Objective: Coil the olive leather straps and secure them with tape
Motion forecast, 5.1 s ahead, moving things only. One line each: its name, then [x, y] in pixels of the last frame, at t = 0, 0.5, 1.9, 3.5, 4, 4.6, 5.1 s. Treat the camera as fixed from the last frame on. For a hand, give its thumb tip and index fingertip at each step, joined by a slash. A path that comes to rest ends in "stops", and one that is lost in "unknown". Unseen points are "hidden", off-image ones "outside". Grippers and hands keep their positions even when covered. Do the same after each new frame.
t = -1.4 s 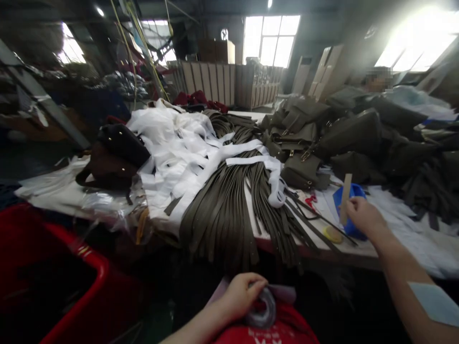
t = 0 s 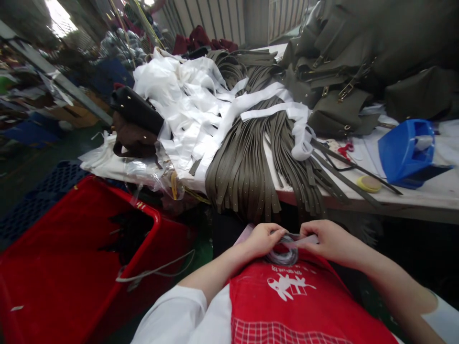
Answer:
coiled olive strap in white sleeve: [283, 251] [289, 253] [289, 251] [299, 229] [293, 220] [286, 207] [282, 199]
short white paper strip: [300, 241] [290, 232] [290, 230] [291, 229] [288, 224] [284, 216] [284, 207]
small piece of clear tape: hidden hidden hidden hidden [435, 171] [415, 196] [295, 214]
left hand: [286, 232]/[288, 235] [292, 237]/[289, 248] [293, 239]/[284, 233] [293, 225]/[289, 223] unknown
right hand: [294, 241]/[303, 245] [286, 217]/[290, 237] [288, 237]/[291, 238] [442, 155]/[435, 163] [436, 171]/[429, 178] [415, 182]/[407, 191] [297, 215]/[300, 225]

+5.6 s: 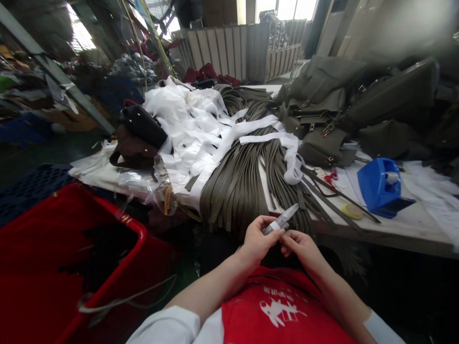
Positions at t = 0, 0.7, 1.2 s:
coiled olive strap in white sleeve: [278, 225] [298, 221] [283, 215]
short white paper strip: [277, 227] [297, 221] [278, 220]
left hand: [285, 229]/[277, 222] [293, 234]/[298, 224] [281, 219]/[272, 209]
right hand: [280, 235]/[282, 244] [282, 229]/[284, 232] [289, 226]/[289, 227]

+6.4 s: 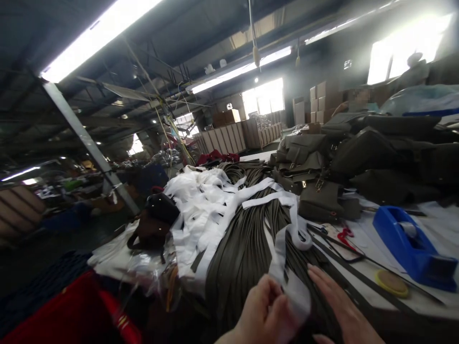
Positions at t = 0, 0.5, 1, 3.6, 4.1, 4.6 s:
long translucent white sleeve: [290, 285] outside [233, 323] [250, 339] outside outside
left hand: [283, 294]/[279, 301] [163, 267]/[163, 274] [218, 263]/[217, 269] [239, 297]/[240, 301] outside unknown
right hand: [319, 340]/[305, 285] outside unknown

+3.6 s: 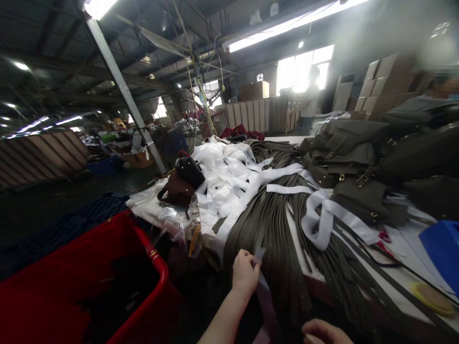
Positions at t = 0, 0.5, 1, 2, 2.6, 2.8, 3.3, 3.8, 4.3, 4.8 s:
long translucent white sleeve: [265, 296] [308, 323] [293, 325] [268, 327] [300, 320] [309, 300] [296, 300] [301, 297] [310, 316] [312, 311]
olive leather strap: hidden hidden [371, 299] [430, 283] [376, 270] [347, 272] [316, 258] [349, 261] [435, 276] [342, 278]
left hand: [257, 262]/[258, 266] [306, 333]/[303, 333] unknown

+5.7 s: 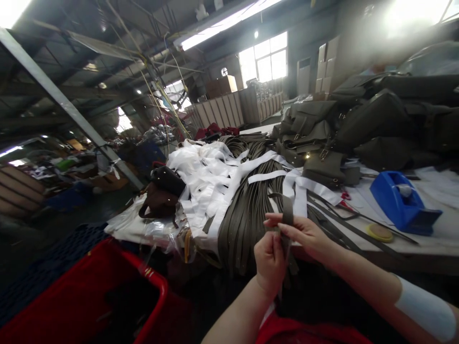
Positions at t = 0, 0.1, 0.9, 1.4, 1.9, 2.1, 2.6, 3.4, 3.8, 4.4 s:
long translucent white sleeve: [281, 277] [287, 271] [273, 263] [278, 241] [285, 233] [295, 227] [297, 222] [307, 268] [294, 249] [313, 231]
olive leather strap: [288, 215] [298, 209] [277, 195] [284, 213] [291, 218] [301, 217] [301, 222] [307, 268] [294, 249] [313, 231]
left hand: [276, 235]/[285, 246] [280, 239]/[288, 252] [267, 179]/[275, 193] [277, 152]/[284, 168] [301, 109]/[308, 132] [319, 97]/[316, 129] [314, 86]/[314, 117] [314, 273]/[307, 278] [284, 221]/[292, 218] [298, 247]/[297, 268]
right hand: [281, 221]/[268, 214] [291, 208]/[275, 203] [269, 166]/[257, 169] [286, 133]/[274, 144] [305, 84]/[294, 111] [345, 8]/[330, 24] [322, 79]/[304, 87] [315, 270]/[321, 281] [296, 293]/[295, 303] [315, 229]/[313, 221]

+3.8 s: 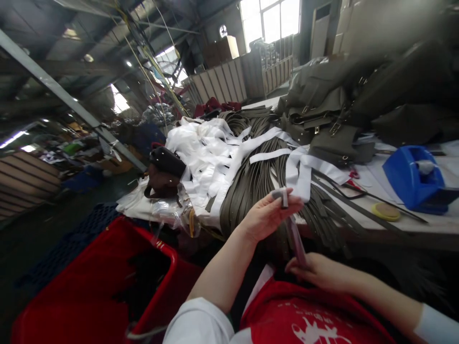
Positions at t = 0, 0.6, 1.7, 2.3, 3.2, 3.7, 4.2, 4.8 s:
long translucent white sleeve: [293, 229] [315, 212] [289, 230] [314, 213] [303, 216] [281, 210] [292, 227] [282, 218]
olive leather strap: [293, 229] [315, 212] [289, 230] [314, 213] [303, 216] [281, 210] [292, 227] [282, 218]
left hand: [284, 202]/[293, 199] [297, 228]/[295, 247] [276, 202]/[288, 229] [281, 214]/[286, 243] [286, 215]/[291, 242] [262, 185]/[276, 190] [293, 227]/[282, 239] [280, 212]/[286, 217]
right hand: [292, 268]/[290, 276] [317, 210]/[315, 202] unknown

